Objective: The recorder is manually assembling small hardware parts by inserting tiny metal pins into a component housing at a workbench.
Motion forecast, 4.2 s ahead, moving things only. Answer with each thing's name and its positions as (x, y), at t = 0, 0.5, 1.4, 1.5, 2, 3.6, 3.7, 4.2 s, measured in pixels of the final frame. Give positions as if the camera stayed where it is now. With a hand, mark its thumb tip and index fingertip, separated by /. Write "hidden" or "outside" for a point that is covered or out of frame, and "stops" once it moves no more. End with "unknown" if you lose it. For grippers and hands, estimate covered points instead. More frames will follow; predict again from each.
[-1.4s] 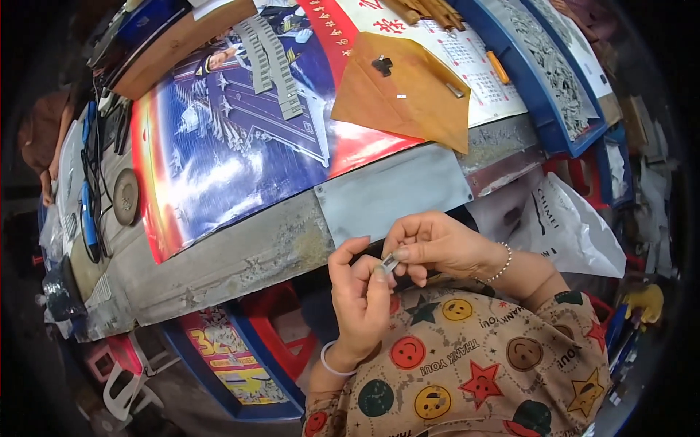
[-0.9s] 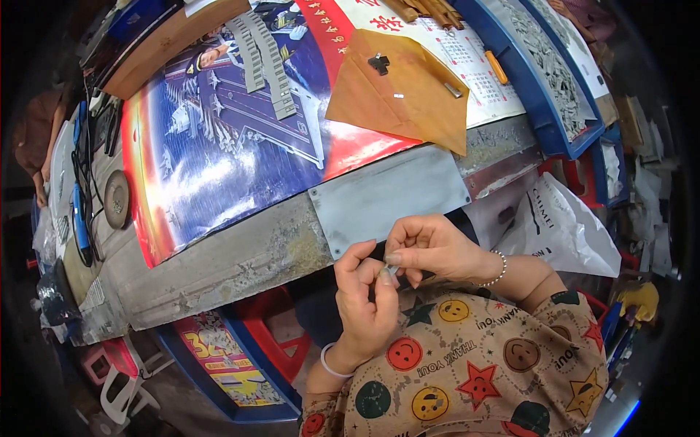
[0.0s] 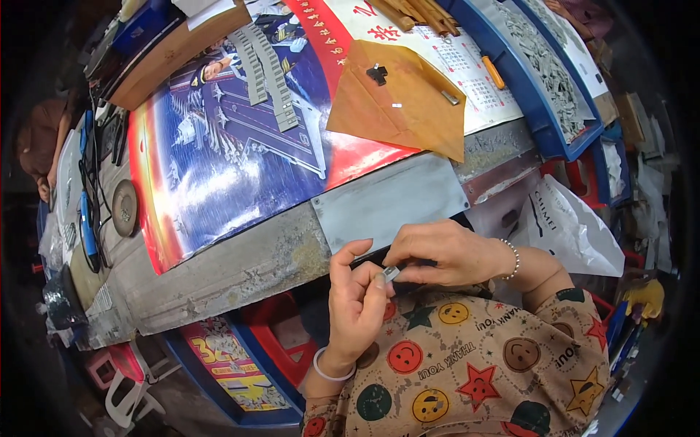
small grey component housing: (390, 273) (379, 259) (261, 144) (263, 133) (265, 117) (262, 110) stops
left hand: (381, 278)/(365, 243) (369, 270)/(366, 254) (257, 153)/(251, 145) (259, 143)/(254, 135) (261, 127)/(255, 118) (254, 123)/(248, 121) (254, 122)/(248, 120) (250, 121)/(244, 116)
right hand: (406, 278)/(396, 263) (398, 263)/(390, 247) (432, 207)/(434, 193) (430, 208)/(433, 194) (427, 210)/(433, 196) stops

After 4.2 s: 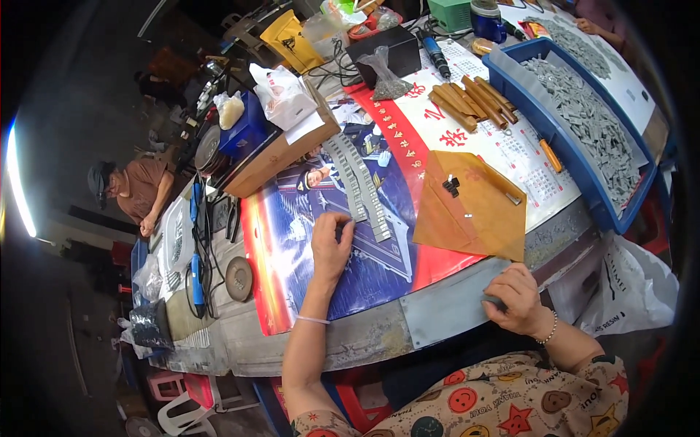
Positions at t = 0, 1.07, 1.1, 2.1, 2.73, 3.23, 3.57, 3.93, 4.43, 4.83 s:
left hand: (351, 226)/(345, 222) (404, 295)/(403, 289) (410, 290)/(409, 284) (431, 382)/(431, 375) (435, 392)/(438, 386) (452, 383)/(453, 378) (454, 372)/(455, 365) (457, 375)/(458, 368) stops
right hand: (488, 302)/(492, 293) (516, 319)/(532, 309) (517, 320)/(533, 310) (528, 315)/(540, 299) (608, 222)/(609, 210) (600, 172)/(606, 144) (596, 166)/(601, 147) (600, 156)/(605, 148) (609, 139)/(611, 130) (611, 117)/(610, 117)

